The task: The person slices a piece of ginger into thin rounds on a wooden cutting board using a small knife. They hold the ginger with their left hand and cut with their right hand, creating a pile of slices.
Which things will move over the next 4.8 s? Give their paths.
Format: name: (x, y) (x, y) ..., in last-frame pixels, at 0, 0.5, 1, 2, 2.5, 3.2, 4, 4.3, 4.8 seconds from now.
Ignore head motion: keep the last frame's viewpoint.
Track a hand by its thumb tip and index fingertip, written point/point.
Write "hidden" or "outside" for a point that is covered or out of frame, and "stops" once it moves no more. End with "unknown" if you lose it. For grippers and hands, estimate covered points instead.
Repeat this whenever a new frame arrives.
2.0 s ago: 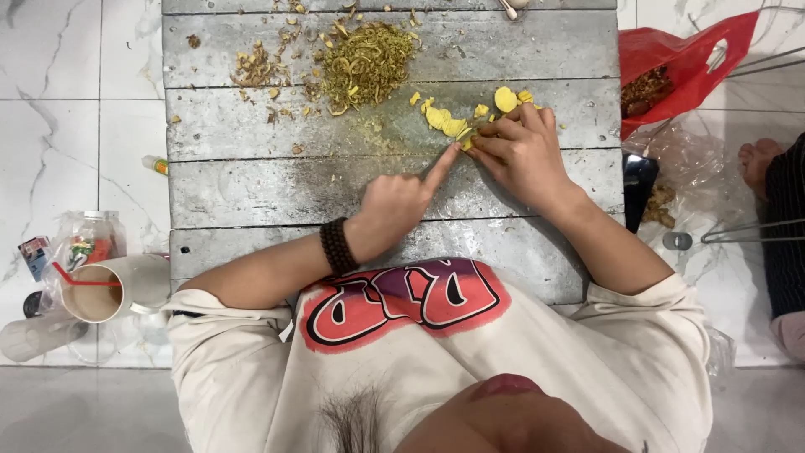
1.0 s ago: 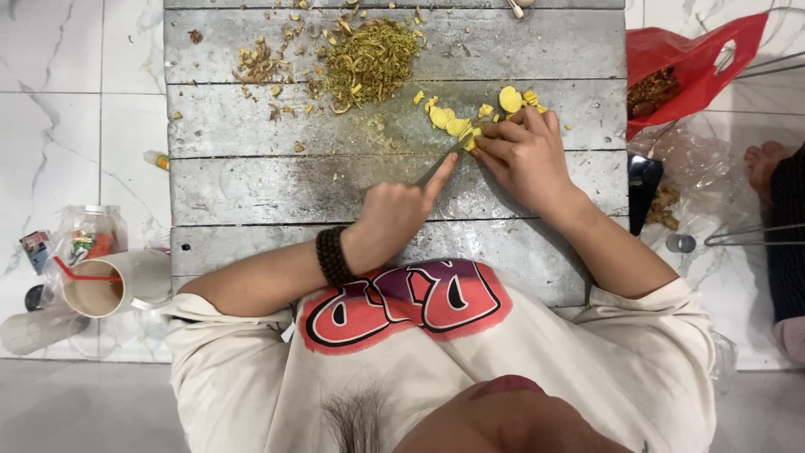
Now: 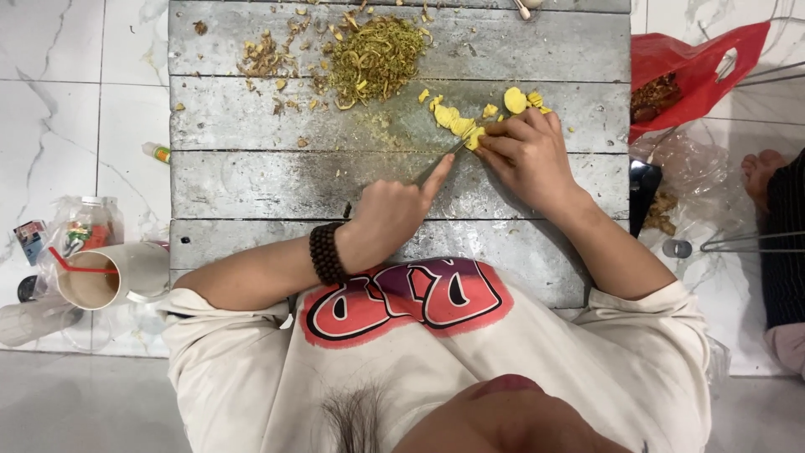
right hand: (479, 148)/(480, 142) (481, 148)/(479, 142) (480, 149)/(477, 143) (474, 144)/(476, 144) (475, 146)/(476, 144) (474, 146)/(476, 146) (470, 144)/(475, 133) (471, 134)/(475, 133) (470, 131)/(472, 131)

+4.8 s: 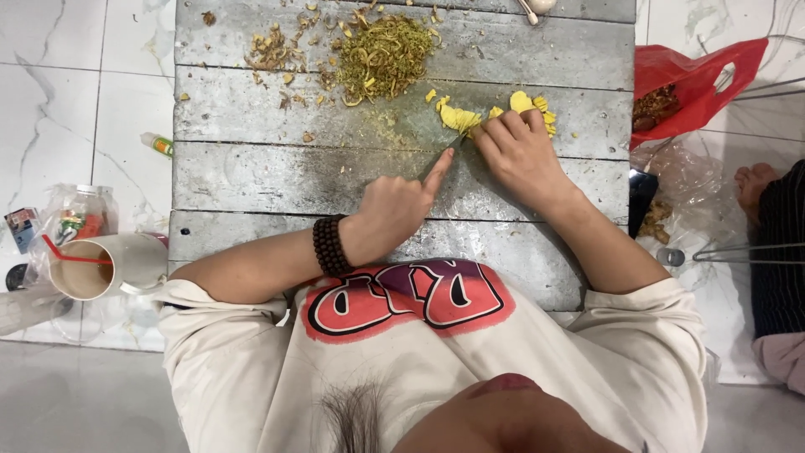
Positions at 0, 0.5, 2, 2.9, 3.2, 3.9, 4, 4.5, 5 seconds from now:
small knife with yellow handle: (447, 151) (448, 148) (484, 162) (488, 160) (485, 161) (457, 121) (439, 98) (451, 111) (462, 143)
piece of peeled yellow ginger: hidden hidden (488, 150) (494, 143) (496, 140) (504, 149) (505, 144) (479, 138) (479, 139)
left hand: (413, 189)/(447, 154) (414, 188)/(447, 150) (474, 179)/(486, 126) (475, 177)/(497, 136) (475, 178)/(493, 130) (442, 116)/(472, 146) (427, 98)/(458, 112) (423, 138)/(454, 90) (421, 163)/(465, 134)
right hand: (476, 133)/(478, 133) (479, 126)/(483, 128) (482, 168)/(499, 162) (491, 167)/(500, 163) (486, 162)/(494, 165) (500, 146)/(506, 135) (504, 140)/(511, 131) (481, 157)/(483, 133) (481, 152)/(481, 145)

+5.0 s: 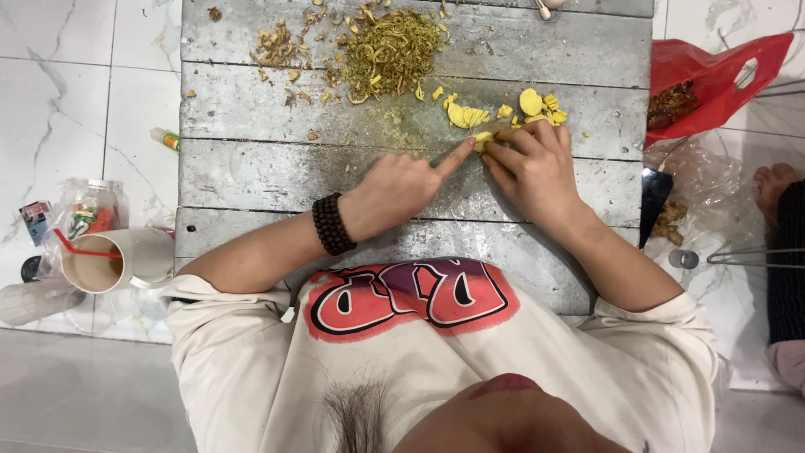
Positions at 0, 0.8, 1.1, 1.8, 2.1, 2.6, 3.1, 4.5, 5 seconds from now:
small knife with yellow handle: (468, 145) (464, 155) (463, 153) (459, 149) (453, 151) (452, 146) (434, 143) (413, 128) (404, 155)
left hand: (426, 164)/(470, 136) (429, 189)/(466, 156) (423, 192)/(463, 156) (419, 174)/(458, 144) (405, 174)/(447, 145) (410, 169)/(447, 144) (399, 171)/(433, 140) (370, 163)/(409, 117) (383, 159)/(418, 126)
right hand: (486, 154)/(487, 147) (484, 149)/(488, 148) (483, 151)/(486, 147) (488, 150)/(488, 148) (488, 151)/(488, 145) (482, 157)/(482, 141) (481, 156)/(483, 139) (480, 151)/(474, 144) (464, 174)/(456, 165)

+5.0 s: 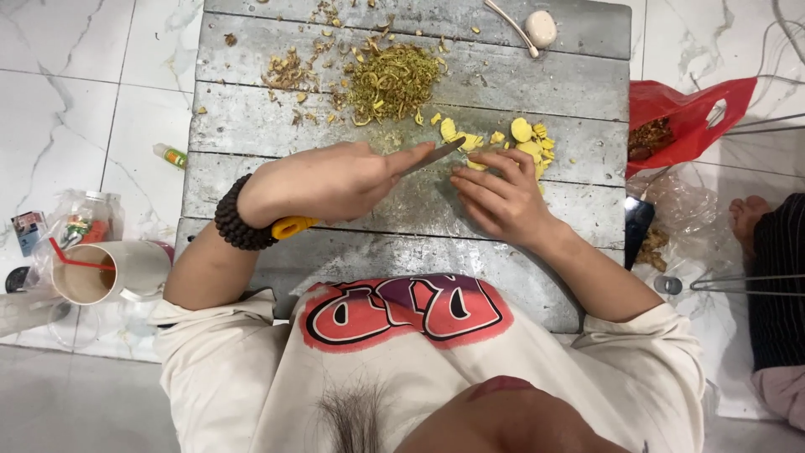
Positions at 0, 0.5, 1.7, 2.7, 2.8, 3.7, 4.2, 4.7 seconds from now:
small knife with yellow handle: (405, 170) (433, 180) (416, 161) (464, 165) (464, 165) (470, 167) (453, 171) (465, 167)
left hand: (385, 172)/(418, 144) (397, 204)/(439, 174) (391, 187)/(419, 145) (415, 178)/(473, 157) (415, 179)/(471, 157) (416, 184)/(471, 165) (404, 186)/(453, 165) (423, 185)/(469, 164)
right hand: (458, 191)/(451, 182) (490, 193)/(506, 142) (467, 193)/(457, 184) (488, 182)/(488, 176) (487, 183)/(487, 176) (483, 187)/(486, 169) (480, 189)/(485, 170) (479, 194)/(486, 170)

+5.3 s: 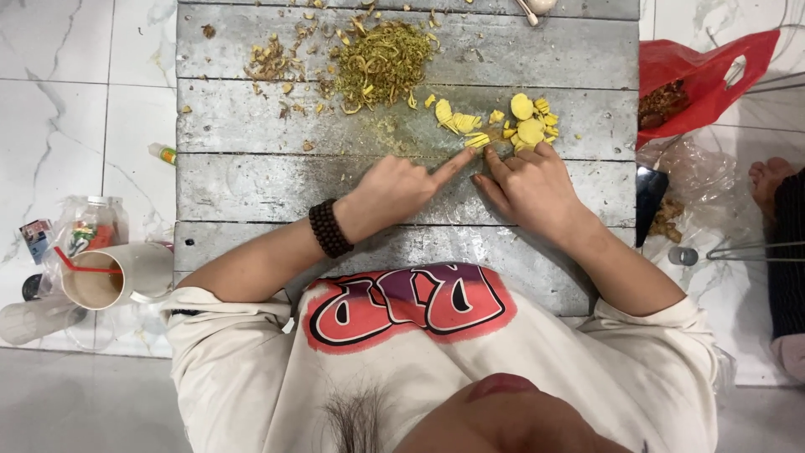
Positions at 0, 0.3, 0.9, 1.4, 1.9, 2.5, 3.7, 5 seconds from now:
piece of peeled yellow ginger: (482, 146) (480, 149) (487, 150) (484, 149) (487, 148) (488, 151) (491, 152) (500, 132)
right hand: (484, 180)/(488, 152) (482, 182)/(486, 155) (478, 181)/(488, 154) (473, 190)/(489, 156) (473, 187)/(489, 159) (474, 189)/(490, 162) (492, 176)/(496, 158) (504, 142)/(505, 127)

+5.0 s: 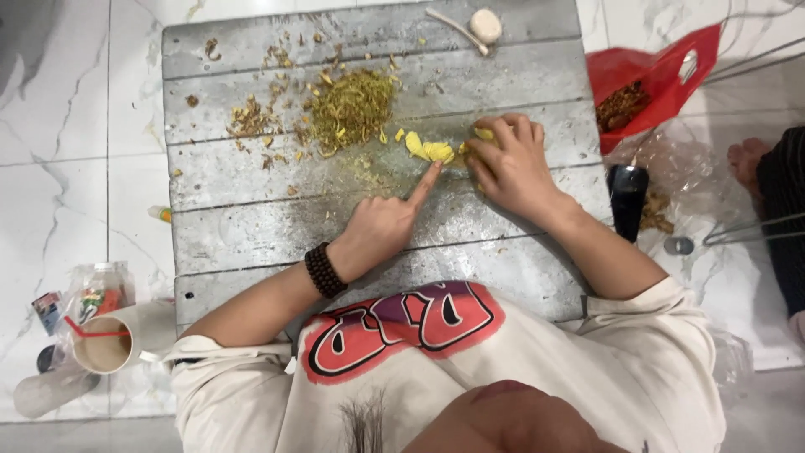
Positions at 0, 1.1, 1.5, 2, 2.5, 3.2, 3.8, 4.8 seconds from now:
piece of peeled yellow ginger: (464, 150) (456, 163) (456, 164) (457, 162) stops
left hand: (403, 211)/(441, 164) (401, 197)/(438, 163) (404, 202)/(444, 167) (408, 199)/(443, 164) (406, 202)/(445, 166) (407, 195)/(444, 159) (404, 193)/(439, 156) (398, 207)/(443, 168)
right hand: (470, 158)/(468, 145) (463, 172)/(463, 168) (466, 179)/(464, 171) (471, 183)/(462, 169) (472, 178)/(463, 167) (474, 174)/(464, 163) (470, 171)/(467, 165) (473, 158)/(470, 147)

